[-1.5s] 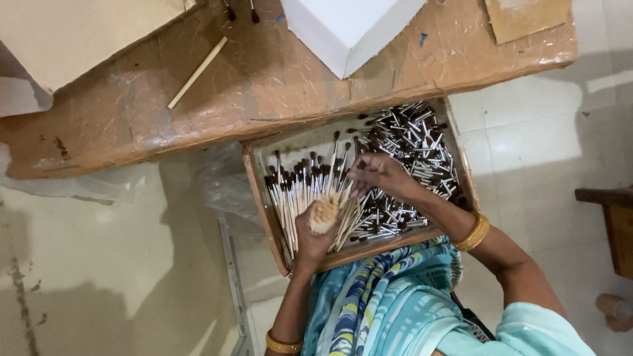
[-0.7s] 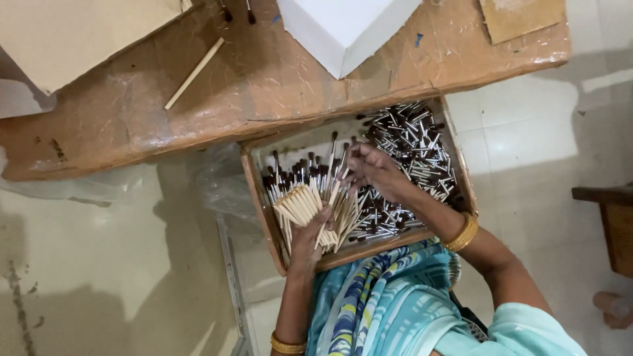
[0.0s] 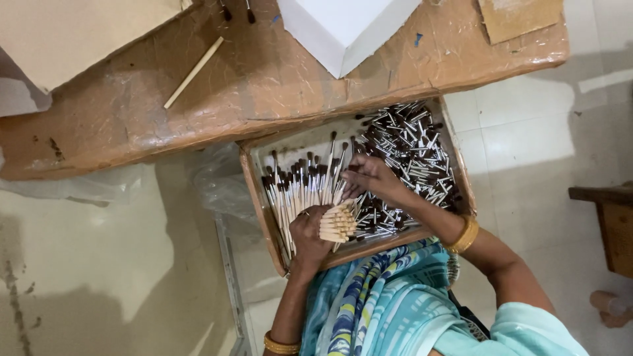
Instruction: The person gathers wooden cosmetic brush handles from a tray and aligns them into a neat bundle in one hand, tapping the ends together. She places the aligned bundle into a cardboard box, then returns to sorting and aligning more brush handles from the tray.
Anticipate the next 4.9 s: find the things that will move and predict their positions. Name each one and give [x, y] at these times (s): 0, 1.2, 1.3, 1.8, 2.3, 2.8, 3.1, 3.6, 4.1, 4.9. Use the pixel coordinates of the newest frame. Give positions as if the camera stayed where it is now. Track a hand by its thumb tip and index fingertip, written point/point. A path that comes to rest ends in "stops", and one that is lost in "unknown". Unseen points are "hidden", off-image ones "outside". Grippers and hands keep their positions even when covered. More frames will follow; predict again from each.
bundle of wooden brush handles: [336, 223] [317, 210] [323, 217] [299, 218] [312, 210] [299, 228] [298, 226] [309, 215] [301, 228] [315, 208]
left hand: [341, 220]/[331, 210] [341, 211]/[336, 205] [336, 216]/[330, 208] [320, 220]/[317, 212] [338, 211]/[331, 202] [320, 232]/[315, 227] [321, 227]/[317, 222] [335, 217]/[332, 210] [319, 232]/[312, 225] [337, 212]/[339, 205]
right hand: [356, 167]/[353, 169] [350, 175]/[350, 175] [348, 170]/[346, 170] [352, 145]/[349, 144] [347, 175]/[344, 174] [388, 146]/[387, 142] [388, 130]/[381, 130] [355, 173]/[353, 177] [377, 145]/[371, 141] [359, 166]/[357, 168]

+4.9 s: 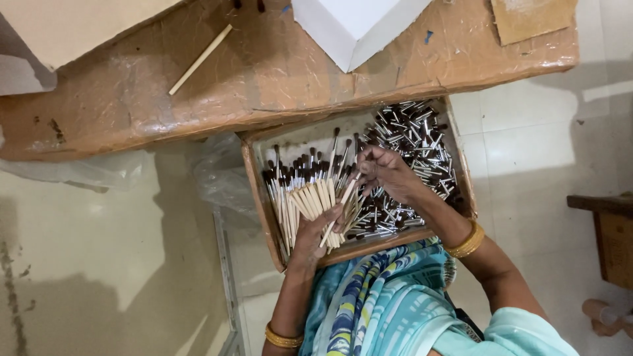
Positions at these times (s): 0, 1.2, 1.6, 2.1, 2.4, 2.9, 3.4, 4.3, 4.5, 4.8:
bundle of wooden brush handles: [316, 203] [293, 223] [310, 209] [332, 222] [304, 221] [311, 206] [333, 216] [316, 198] [320, 195] [323, 193]
left hand: [338, 208]/[341, 201] [315, 225]/[310, 216] [330, 213]/[332, 204] [336, 222]/[328, 208] [319, 224]/[309, 212] [333, 210]/[333, 201] [344, 218]/[340, 209] [338, 203]/[337, 195] [343, 199]/[345, 189] [344, 201]/[348, 193]
right hand: [363, 163]/[360, 164] [366, 136]/[367, 136] [357, 170]/[354, 172] [347, 169]/[347, 174] [378, 127]/[386, 136] [361, 158]/[356, 161] [352, 180]/[350, 185] [380, 133]/[386, 131] [373, 152]/[368, 155] [369, 162]/[367, 164]

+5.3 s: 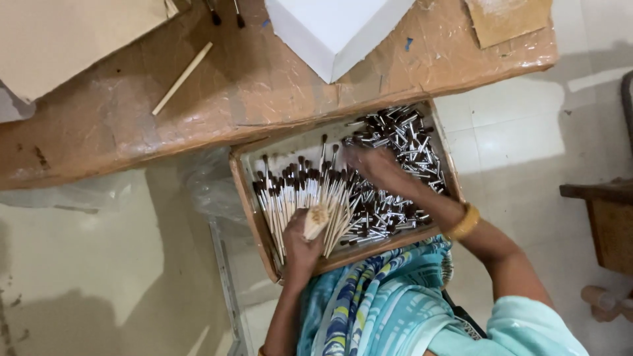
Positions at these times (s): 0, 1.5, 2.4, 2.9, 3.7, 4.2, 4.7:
bundle of wooden brush handles: [315, 221] [297, 230] [313, 213] [290, 236] [330, 225] [281, 230] [300, 213]
left hand: [324, 224]/[322, 210] [311, 235]/[307, 228] [335, 213]/[331, 201] [309, 238]/[307, 229] [333, 223]/[329, 211] [298, 232]/[297, 223] [322, 215]/[324, 205]
right hand: [349, 163]/[343, 161] [354, 139]/[353, 139] [346, 178]/[344, 179] [354, 134]/[347, 126] [342, 181]/[343, 183] [354, 132]/[349, 121] [340, 176]/[338, 178]

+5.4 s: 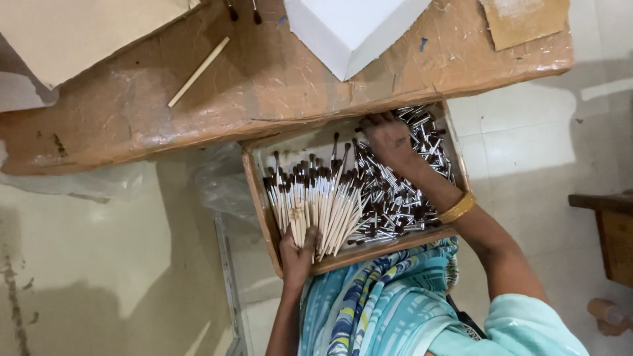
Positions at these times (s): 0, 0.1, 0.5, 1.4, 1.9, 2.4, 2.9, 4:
bundle of wooden brush handles: [298, 223] [300, 219] [317, 204] [293, 221] [312, 205] [300, 225] [297, 219] [306, 222]
left hand: [313, 228]/[313, 223] [317, 222]/[318, 218] [337, 208]/[340, 199] [313, 221]/[315, 216] [339, 210]/[338, 200] [314, 231]/[310, 219] [313, 220]/[316, 217] [314, 227]/[314, 217]
right hand: [373, 134]/[368, 132] [370, 134]/[364, 127] [358, 167]/[357, 168] [361, 134]/[364, 128] [351, 177]/[350, 178] [377, 151]/[374, 151] [368, 133]/[370, 127] [395, 144]/[388, 138]

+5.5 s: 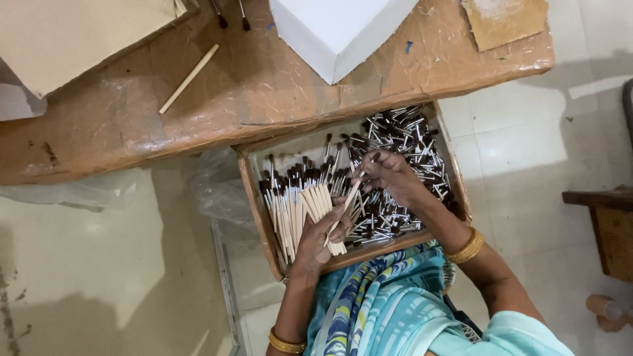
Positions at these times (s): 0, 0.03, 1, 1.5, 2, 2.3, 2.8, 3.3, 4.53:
bundle of wooden brush handles: [318, 206] [318, 206] [303, 218] [315, 202] [316, 200] [328, 219] [306, 213] [320, 215] [311, 208]
left hand: [341, 208]/[346, 199] [341, 208]/[346, 199] [320, 220]/[323, 221] [337, 206]/[341, 196] [340, 206]/[342, 198] [331, 220]/[330, 211] [326, 214]/[327, 206] [339, 215]/[340, 205] [338, 213]/[339, 205]
right hand: [368, 163]/[364, 166] [369, 164]/[364, 167] [367, 129]/[368, 131] [360, 164]/[358, 168] [357, 170]/[357, 173] [368, 160]/[354, 153] [355, 148]/[355, 148] [352, 179]/[353, 180] [349, 184]/[349, 183]

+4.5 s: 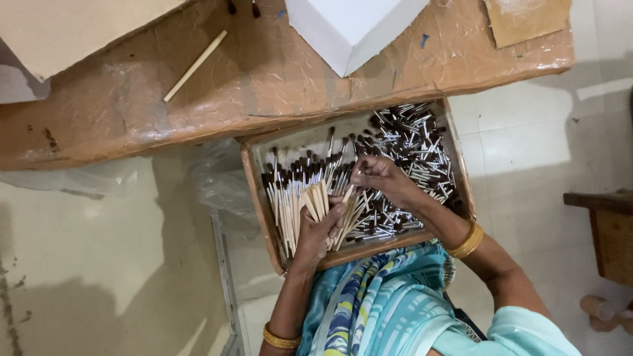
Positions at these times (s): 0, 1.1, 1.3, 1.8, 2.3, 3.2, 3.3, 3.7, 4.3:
bundle of wooden brush handles: [315, 203] [305, 216] [306, 216] [323, 198] [327, 204] [317, 206] [319, 206] [339, 223] [304, 217]
left hand: [342, 209]/[344, 201] [318, 220]/[320, 211] [321, 218]/[321, 210] [345, 202]/[349, 190] [345, 204]/[346, 194] [339, 211]/[344, 206] [339, 213]/[344, 210] [336, 219]/[335, 209] [319, 220]/[305, 203]
right hand: [355, 180]/[354, 179] [390, 134]/[397, 143] [378, 137]/[386, 145] [372, 147]/[367, 150] [362, 167]/[359, 167] [365, 168]/[362, 171] [366, 170]/[364, 174] [354, 178]/[353, 183] [375, 133]/[376, 140]

